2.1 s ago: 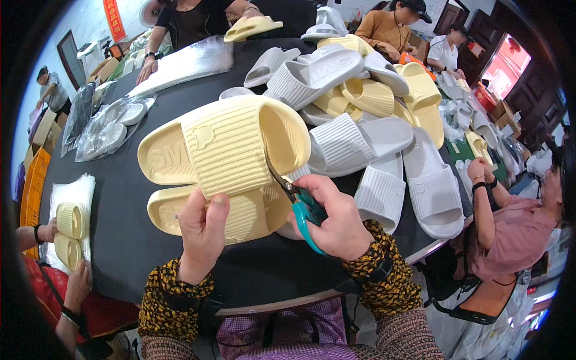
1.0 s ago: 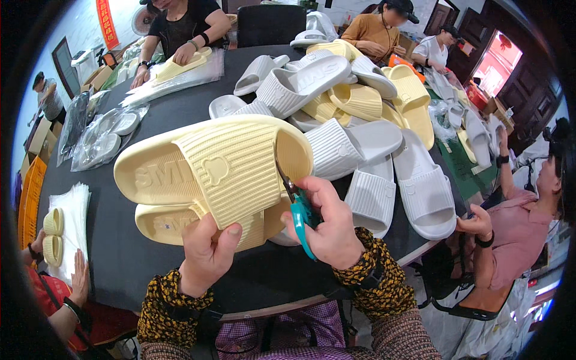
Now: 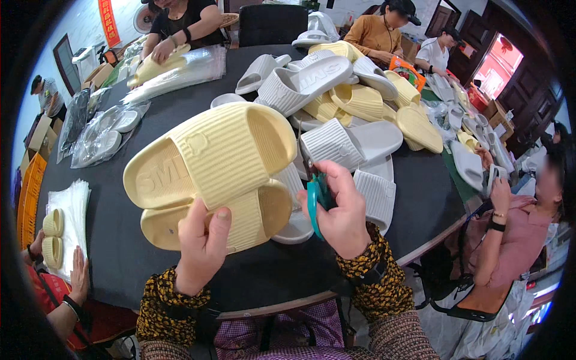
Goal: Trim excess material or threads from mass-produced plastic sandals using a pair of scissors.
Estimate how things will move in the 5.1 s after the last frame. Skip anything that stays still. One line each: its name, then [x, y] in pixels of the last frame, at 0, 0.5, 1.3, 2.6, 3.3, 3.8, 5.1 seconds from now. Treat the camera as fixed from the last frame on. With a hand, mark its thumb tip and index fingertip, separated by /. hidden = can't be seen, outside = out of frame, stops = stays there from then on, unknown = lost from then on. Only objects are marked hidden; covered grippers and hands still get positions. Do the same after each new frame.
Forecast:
teal-handled scissors: [315, 187] [310, 170] [310, 170] [308, 175] [305, 180] [303, 179] [300, 185]
yellow ribbed sandal: [212, 157] [210, 167] [217, 182] [209, 169] [205, 171] [197, 165] [199, 166]
yellow ribbed sandal: [220, 220] [218, 230] [232, 243] [224, 229] [221, 229] [230, 215] [227, 216]
left hand: [224, 207]/[223, 192] [230, 212]/[227, 194] [260, 238]/[250, 210] [226, 208]/[225, 188] [231, 212]/[227, 191] [226, 210]/[214, 184] [232, 213]/[220, 188]
right hand: [299, 195]/[315, 165] [310, 188]/[318, 155] [313, 187]/[319, 154] [309, 192]/[318, 160] [307, 196]/[313, 167] [303, 196]/[312, 164] [306, 199]/[308, 169]

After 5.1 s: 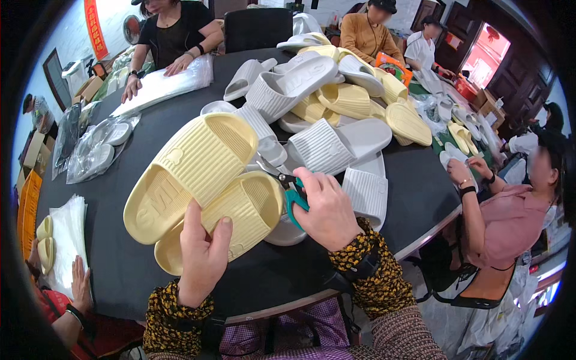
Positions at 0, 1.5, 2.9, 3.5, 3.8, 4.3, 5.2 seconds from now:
teal-handled scissors: [292, 187] [292, 185] [291, 185] [287, 193] [302, 190] [294, 201] [295, 187]
yellow ribbed sandal: [191, 175] [172, 179] [185, 176] [185, 177] [176, 178] stops
yellow ribbed sandal: [221, 222] [216, 215] [220, 221] [220, 223] [219, 214] [223, 206] [227, 204]
left hand: [225, 219]/[213, 195] [217, 217]/[194, 185] [221, 214]/[205, 184] [222, 209]/[211, 179] [218, 204]/[202, 176] [227, 212]/[195, 181] [232, 216]/[199, 183]
right hand: [298, 200]/[299, 171] [295, 201]/[298, 169] [295, 198]/[296, 170] [295, 205]/[288, 178] [306, 204]/[304, 178] [299, 217]/[304, 188] [303, 203]/[303, 174]

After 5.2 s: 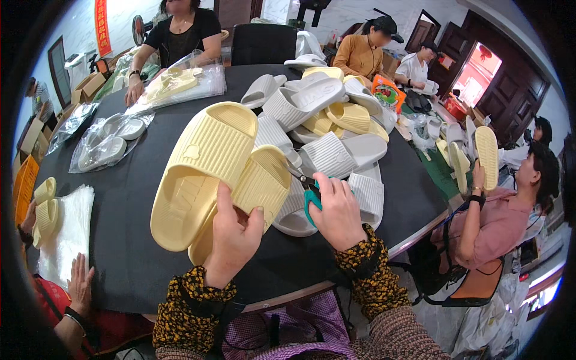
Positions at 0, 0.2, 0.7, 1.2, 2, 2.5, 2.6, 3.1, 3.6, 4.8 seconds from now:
teal-handled scissors: [310, 187] [310, 187] [315, 192] [399, 181] [551, 165] [291, 148] [283, 149] [287, 154] [287, 158] [296, 156]
yellow ribbed sandal: [204, 171] [205, 170] [208, 172] [233, 185] [236, 183] [247, 179] [248, 178] [253, 172] [245, 171] [245, 189]
yellow ribbed sandal: [248, 200] [249, 201] [249, 203] [272, 224] [270, 222] [268, 218] [267, 218] [258, 218] [283, 267] [283, 267]
left hand: [258, 208]/[228, 178] [259, 210]/[230, 178] [265, 211]/[237, 180] [273, 207]/[261, 176] [278, 208]/[266, 178] [262, 210]/[257, 181] [257, 211]/[249, 180] [249, 216]/[239, 181] [221, 193]/[225, 187] [221, 204]/[228, 195]
right hand: [315, 201]/[318, 175] [313, 201]/[319, 173] [318, 198]/[319, 175] [386, 178]/[389, 149] [540, 183]/[536, 155] [283, 160]/[286, 137] [277, 160]/[280, 144] [282, 161]/[288, 150] [284, 161]/[288, 150] [293, 161]/[301, 147]

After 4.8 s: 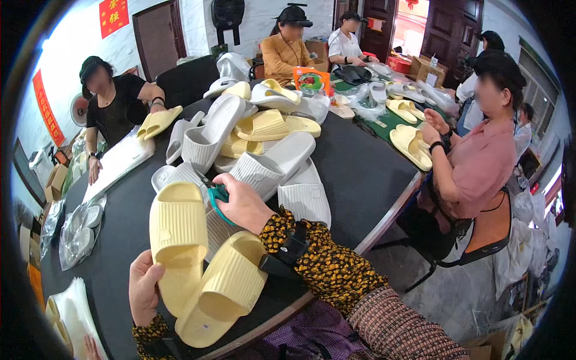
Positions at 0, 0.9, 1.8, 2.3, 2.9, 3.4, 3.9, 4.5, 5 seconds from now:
teal-handled scissors: [215, 192] [204, 220] [207, 211] [204, 222] [207, 204] [211, 218] [213, 220] [212, 222] [209, 224]
yellow ribbed sandal: [178, 243] [171, 266] [182, 283] [178, 289] [179, 286] [173, 275] stops
left hand: [161, 265]/[167, 253] [145, 263]/[147, 238] [146, 261]/[156, 247] [149, 263]/[157, 248] [144, 254]/[152, 237] [144, 259]/[146, 236] stops
right hand: [213, 198]/[217, 181] [222, 230]/[196, 203] [208, 215]/[189, 200] [204, 222]/[185, 208] [210, 205]/[186, 191] [228, 224]/[199, 204] [233, 225]/[200, 209] [232, 228]/[202, 211] [230, 232]/[198, 213]

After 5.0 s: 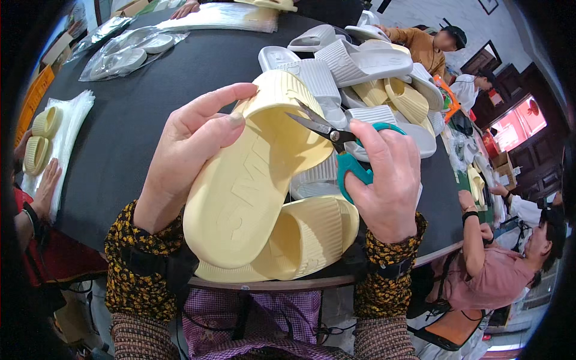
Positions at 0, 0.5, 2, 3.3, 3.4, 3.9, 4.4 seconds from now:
teal-handled scissors: [345, 144] [345, 141] [357, 137] [376, 135] [371, 130] [378, 123] [388, 135]
yellow ribbed sandal: [256, 165] [256, 168] [279, 159] [362, 168] [355, 166] [334, 63] [284, 2]
yellow ribbed sandal: [284, 242] [284, 242] [284, 242] [284, 242] [284, 242] [277, 164] [276, 80]
left hand: [237, 118]/[255, 92] [238, 121]/[254, 96] [234, 142]/[241, 126] [270, 219]/[291, 180] [262, 206]/[281, 174] [227, 96]/[237, 82] [226, 34]/[222, 31]
right hand: [350, 168]/[355, 124] [356, 162]/[352, 120] [345, 139]/[364, 114] [369, 134]/[388, 112] [364, 133]/[384, 111] [372, 120]/[388, 111] [385, 125]/[381, 111]

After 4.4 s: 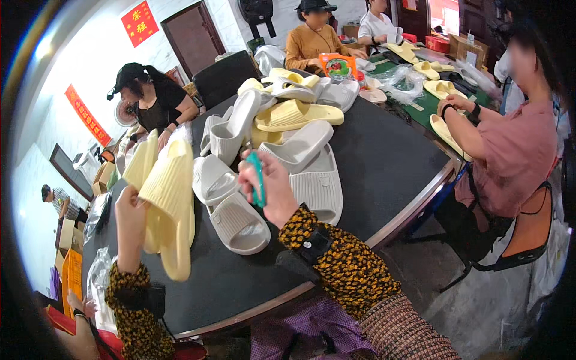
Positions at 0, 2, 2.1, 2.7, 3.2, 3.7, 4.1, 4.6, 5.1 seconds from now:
teal-handled scissors: [256, 171] [294, 149] [291, 151] [265, 172] [261, 172] [258, 177] [254, 178] [282, 219] [294, 276]
yellow ribbed sandal: [141, 175] [297, 165] [297, 165] [297, 165] [297, 165] [297, 165] [297, 165] [297, 165] hidden
yellow ribbed sandal: [171, 205] [287, 156] [287, 156] [287, 156] [287, 156] [287, 156] [287, 156] [287, 156] hidden
yellow ribbed sandal with string: [156, 219] [156, 219] [156, 219] [156, 220] [210, 212] [212, 226] stops
yellow ribbed sandal with string: [178, 220] [178, 220] [178, 220] [182, 220] [219, 246] [223, 251] [230, 287] [228, 286] [213, 295]
left hand: [145, 196]/[143, 196] [282, 179]/[288, 177] [266, 183]/[271, 182] [174, 226]/[164, 215] [196, 209]/[202, 215] [210, 235]/[218, 237] [221, 289]/[208, 269] [285, 273]/[279, 263] [240, 273]/[238, 266]
right hand: [240, 171]/[240, 161] [276, 152]/[287, 133] [273, 153]/[284, 134] [250, 179]/[258, 159] [249, 179]/[254, 157] [244, 184]/[248, 164] [242, 188]/[246, 170] [277, 229]/[273, 215] [290, 286]/[288, 281]

